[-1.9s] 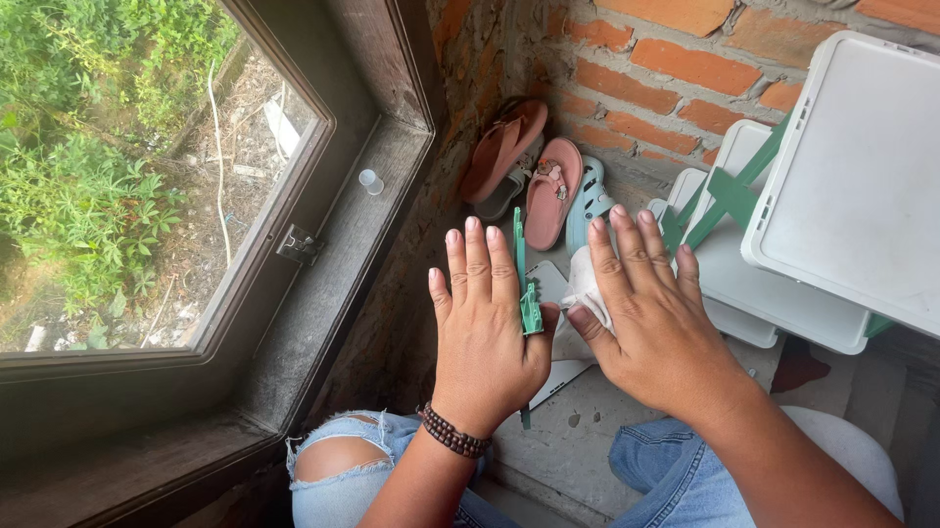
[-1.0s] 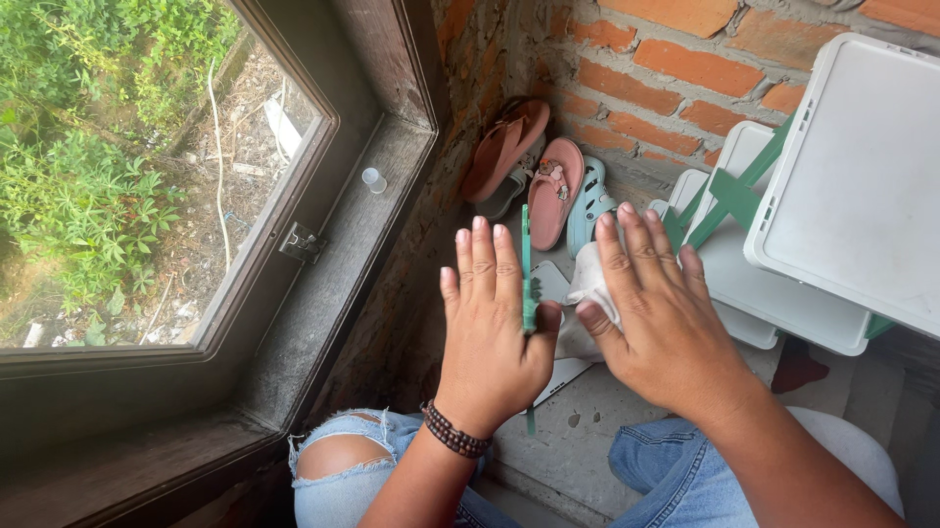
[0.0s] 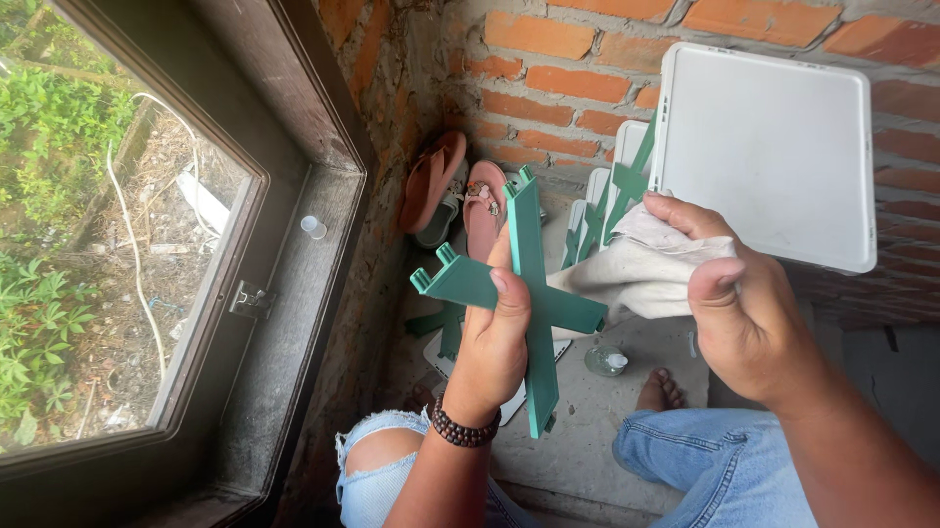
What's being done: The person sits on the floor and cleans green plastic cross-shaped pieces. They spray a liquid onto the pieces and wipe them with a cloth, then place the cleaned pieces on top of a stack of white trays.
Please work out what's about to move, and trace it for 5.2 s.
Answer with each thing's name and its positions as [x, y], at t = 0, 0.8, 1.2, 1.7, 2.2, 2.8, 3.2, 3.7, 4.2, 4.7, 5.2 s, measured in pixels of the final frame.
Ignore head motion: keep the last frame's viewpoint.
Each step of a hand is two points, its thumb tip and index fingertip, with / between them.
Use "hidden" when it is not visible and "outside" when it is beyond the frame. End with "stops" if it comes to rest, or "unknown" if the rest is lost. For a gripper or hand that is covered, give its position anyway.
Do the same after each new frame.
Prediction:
green plastic cross-shaped piece: [535, 298] [568, 283] [591, 275] [562, 262] [594, 320] [536, 274] [575, 316] [609, 287] [536, 287] [535, 282] [556, 286]
off-white cloth: [646, 268] [615, 302] [647, 293] [781, 279] [601, 260] [663, 349] [629, 271] [742, 244] [571, 340] [749, 264] [796, 264]
left hand: [504, 274]/[519, 216] [564, 245]/[626, 240] [554, 230]/[612, 222] [516, 213]/[570, 202] [535, 256]/[615, 239] [468, 243]/[550, 212] [610, 350]/[620, 267] [592, 339]/[612, 231] [548, 303]/[535, 201] [551, 288]/[542, 256] [556, 266]/[556, 237]
right hand: [717, 273]/[650, 210] [644, 339]/[631, 294] [668, 336]/[639, 302] [805, 283]/[814, 245] [616, 286]/[603, 252] [680, 343]/[656, 308] [632, 297]/[647, 256] [773, 238]/[793, 215] [583, 346]/[580, 325] [801, 239]/[794, 221] [850, 253]/[833, 217]

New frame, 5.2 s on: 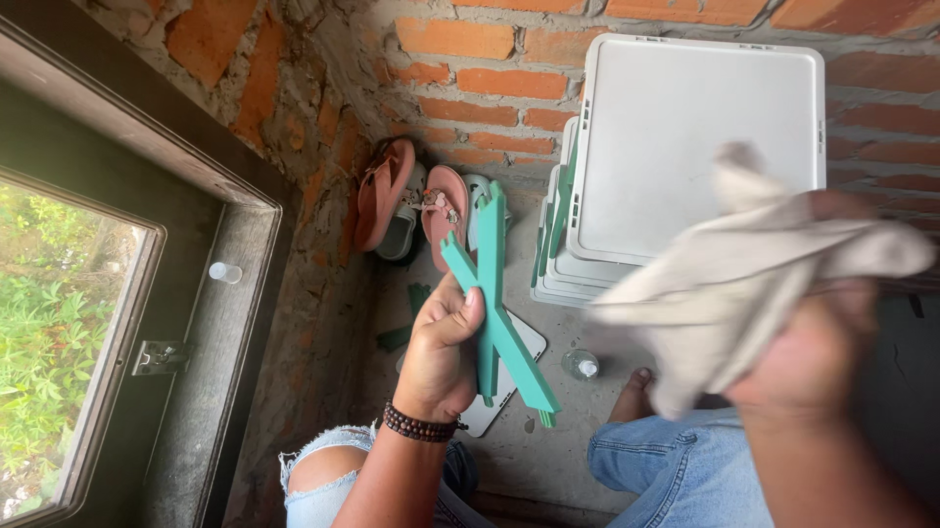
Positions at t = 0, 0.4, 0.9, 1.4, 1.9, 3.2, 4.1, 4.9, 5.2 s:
green plastic cross-shaped piece: [489, 305] [526, 315] [496, 313] [489, 350] [491, 305] [453, 282] [461, 294] [431, 291] [426, 288]
off-white cloth: [742, 279] [537, 323] [710, 248] [519, 321] [676, 297] [530, 282] [547, 328] [615, 315] [562, 307]
left hand: [482, 286]/[494, 249] [522, 327]/[520, 267] [477, 295]/[520, 261] [511, 296]/[535, 281] [486, 331]/[525, 264] [402, 272]/[461, 244] [413, 293]/[465, 253] [366, 288]/[433, 251] [363, 286]/[431, 251]
right hand: [799, 268]/[784, 224] [539, 349]/[538, 324] [729, 264]/[753, 242] [517, 355]/[518, 314] [730, 243]/[711, 208] [555, 309]/[516, 276] [575, 320]/[545, 289] [640, 298]/[663, 300] [601, 320]/[603, 325]

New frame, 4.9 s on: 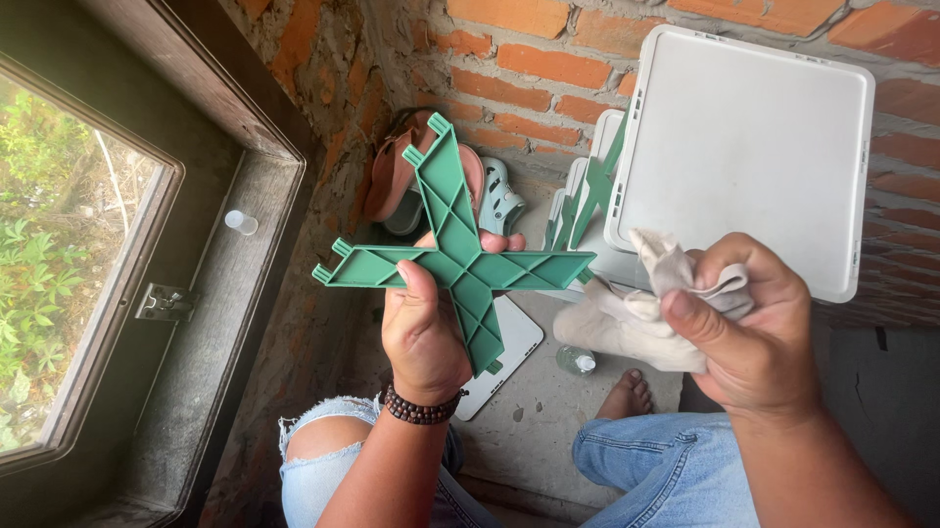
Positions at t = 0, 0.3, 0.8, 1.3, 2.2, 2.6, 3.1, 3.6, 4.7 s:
green plastic cross-shaped piece: [464, 268] [459, 265] [478, 267] [501, 276] [516, 282] [474, 273] [539, 296] [523, 279] [548, 306]
off-white cloth: [654, 311] [596, 299] [569, 326] [558, 325] [555, 346] [595, 339] [560, 330] [573, 362] [604, 364]
left hand: [398, 259]/[469, 227] [395, 257]/[466, 227] [424, 257]/[487, 223] [458, 266]/[508, 231] [490, 287]/[526, 246] [416, 265]/[477, 229] [482, 277]/[550, 252] [453, 265]/[531, 243] [501, 284]/[572, 283]
right hand: [684, 296]/[707, 300] [639, 315]/[639, 321] [602, 320]/[590, 293] [568, 315]/[569, 300] [581, 311]/[555, 284] [621, 308]/[605, 298] [570, 304]/[562, 293] [581, 319]/[577, 312] [642, 274]/[650, 259]

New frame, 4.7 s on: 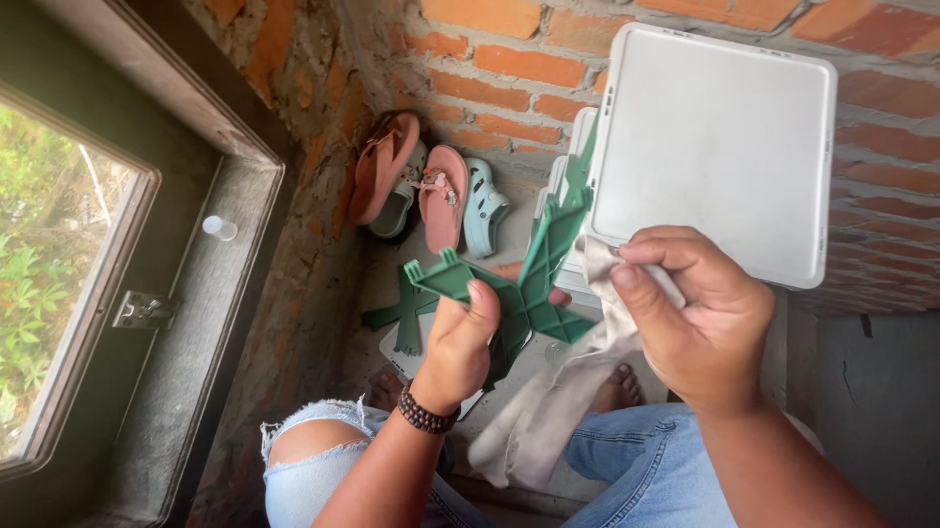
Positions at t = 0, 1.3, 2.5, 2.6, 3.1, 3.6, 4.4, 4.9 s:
green plastic cross-shaped piece: [524, 304] [531, 296] [528, 288] [525, 285] [460, 281] [408, 258] [501, 304] [635, 247]
off-white cloth: [580, 359] [549, 272] [532, 297] [532, 296] [547, 347] [494, 352] [423, 319] [423, 319]
left hand: [475, 283]/[549, 280] [520, 295]/[546, 280] [542, 340]/[541, 319] [538, 333]/[548, 302] [407, 242]/[475, 231] [427, 249]/[412, 205] [541, 331]/[481, 215] [561, 303]/[553, 235]
right hand: [614, 268]/[621, 253] [560, 269]/[563, 261] [547, 308]/[535, 297] [546, 312]/[538, 301] [561, 294]/[549, 299] [495, 321]/[493, 318] [544, 373]/[538, 283] [682, 237]/[662, 224]

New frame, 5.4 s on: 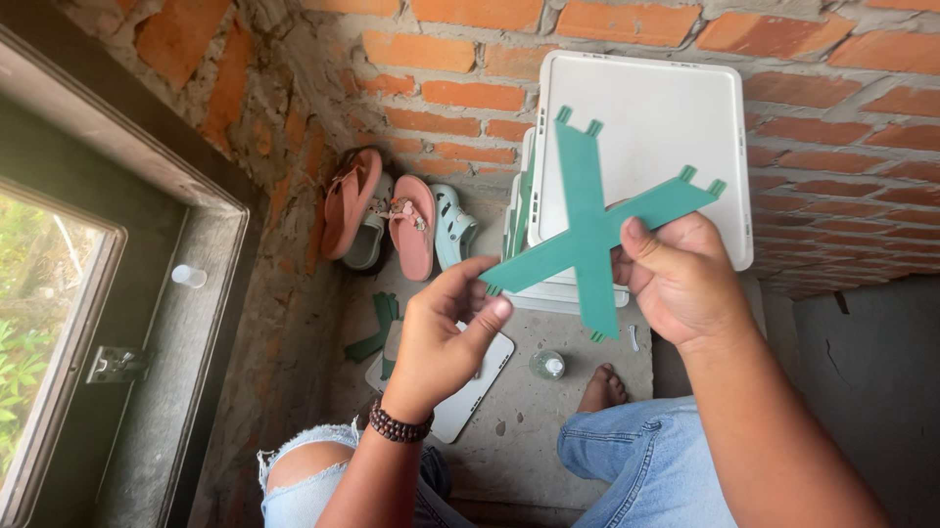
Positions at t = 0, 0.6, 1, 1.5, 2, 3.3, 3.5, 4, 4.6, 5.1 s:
green plastic cross-shaped piece: [590, 238] [515, 206] [554, 211] [571, 255] [545, 241] [842, 161] [841, 139] [750, 27] [670, 17] [667, 17]
left hand: [505, 305]/[498, 266] [430, 277]/[438, 260] [528, 323]/[530, 307] [459, 292]/[468, 269] [494, 297]/[507, 289] [490, 281]/[483, 254] [494, 255]/[488, 232] [542, 131]/[526, 108] [547, 72]/[548, 54] [550, 82]/[546, 70]
right hand: [629, 222]/[612, 213] [570, 271]/[595, 212] [568, 331]/[552, 233] [601, 277]/[579, 269] [562, 321]/[529, 270] [805, 174]/[811, 108] [820, 142]/[812, 113] [729, 44]/[722, 45] [663, 33]/[656, 39] [662, 29]/[652, 34]

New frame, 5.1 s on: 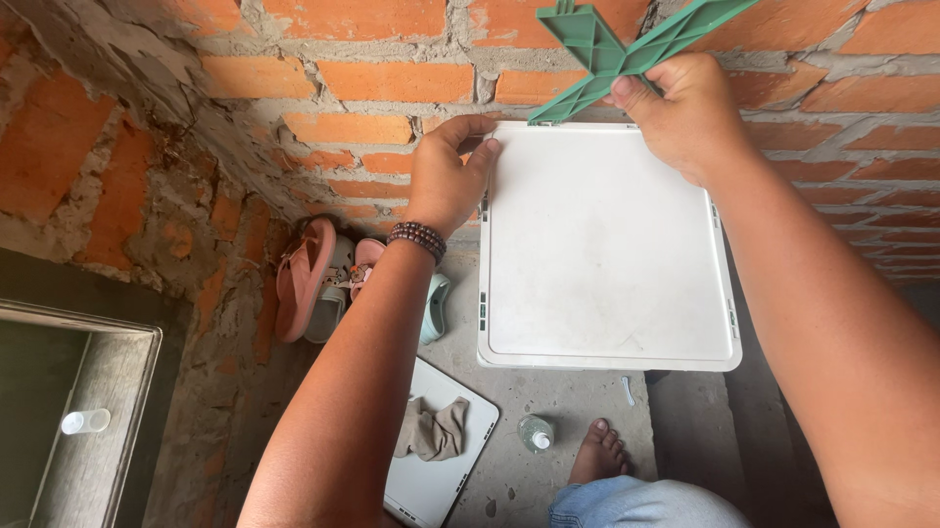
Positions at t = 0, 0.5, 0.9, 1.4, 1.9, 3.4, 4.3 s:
green plastic cross-shaped piece: [617, 66] [616, 66] [623, 67] [610, 79] [609, 82] stops
left hand: [497, 143]/[493, 128] [496, 149]/[492, 129] [497, 150]/[493, 124] [502, 143]/[510, 116] [526, 126]/[529, 122] [518, 135]/[536, 122] [514, 139]/[524, 137]
right hand: [613, 81]/[604, 84] [615, 82]/[605, 91] [617, 84]/[610, 92] [608, 96]/[604, 104] [611, 99]/[606, 109] [650, 130]/[654, 123] [636, 135]/[646, 139]

